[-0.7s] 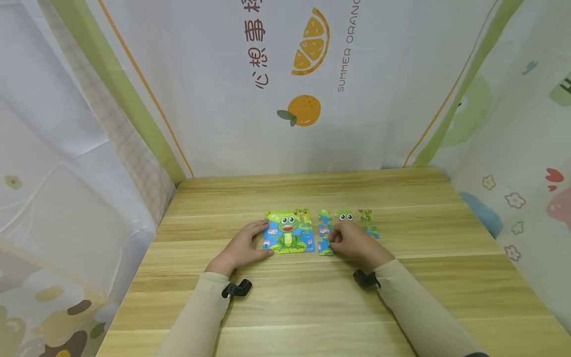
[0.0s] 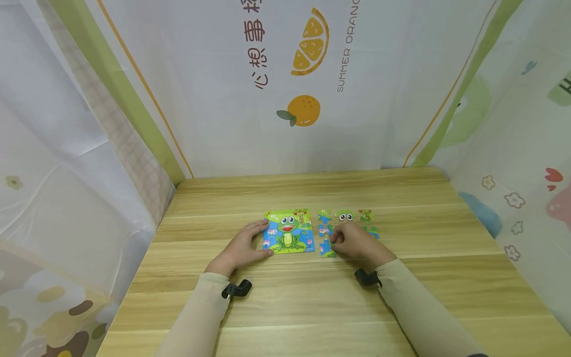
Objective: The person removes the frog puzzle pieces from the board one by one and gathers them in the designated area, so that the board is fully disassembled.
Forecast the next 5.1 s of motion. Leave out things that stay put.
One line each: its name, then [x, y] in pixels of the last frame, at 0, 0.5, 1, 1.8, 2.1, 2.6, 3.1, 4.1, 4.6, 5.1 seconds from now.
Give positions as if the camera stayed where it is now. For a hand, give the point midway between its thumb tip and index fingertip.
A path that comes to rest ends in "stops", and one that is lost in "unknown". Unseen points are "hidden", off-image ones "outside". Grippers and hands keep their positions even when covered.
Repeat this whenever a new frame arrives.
right hand: [329, 246] [328, 247] [327, 244] [301, 240] [295, 240] [289, 242] [289, 242] [291, 239] stops

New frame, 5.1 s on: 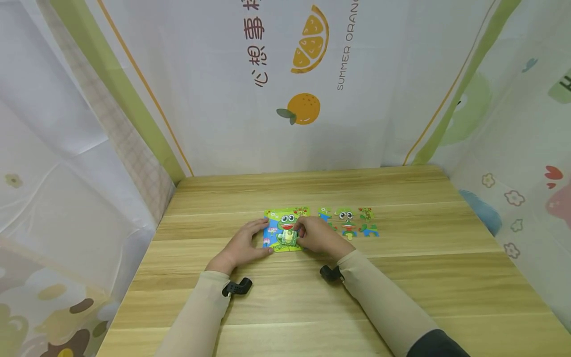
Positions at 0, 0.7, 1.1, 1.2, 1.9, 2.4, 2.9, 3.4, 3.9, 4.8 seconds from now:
frog belly puzzle piece: [288, 237] [296, 234] [313, 236] [316, 235] [338, 240] [348, 245] [352, 248] stops
right hand: [292, 237] [298, 236] [316, 235] [319, 235] [343, 239] [353, 246] [356, 248] [356, 248] [356, 248] [337, 235]

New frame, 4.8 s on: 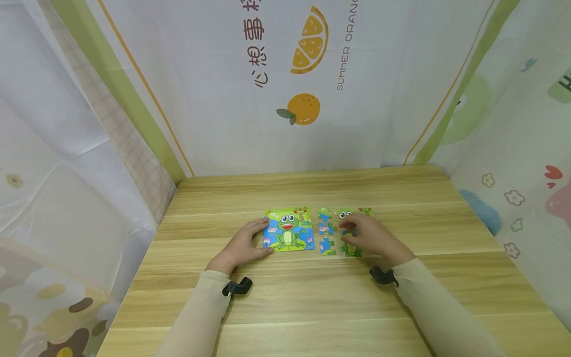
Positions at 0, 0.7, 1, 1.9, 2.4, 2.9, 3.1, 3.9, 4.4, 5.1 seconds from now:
blue puzzle corner piece with frog leg: [306, 242] [306, 242] [306, 242] [305, 243] [304, 241] [305, 240] [306, 239] [317, 235] [339, 237] [361, 243]
right hand: [337, 235] [312, 235] [304, 238] [302, 242] [302, 241] [303, 235] [303, 235] [318, 230] [342, 232] [364, 238]

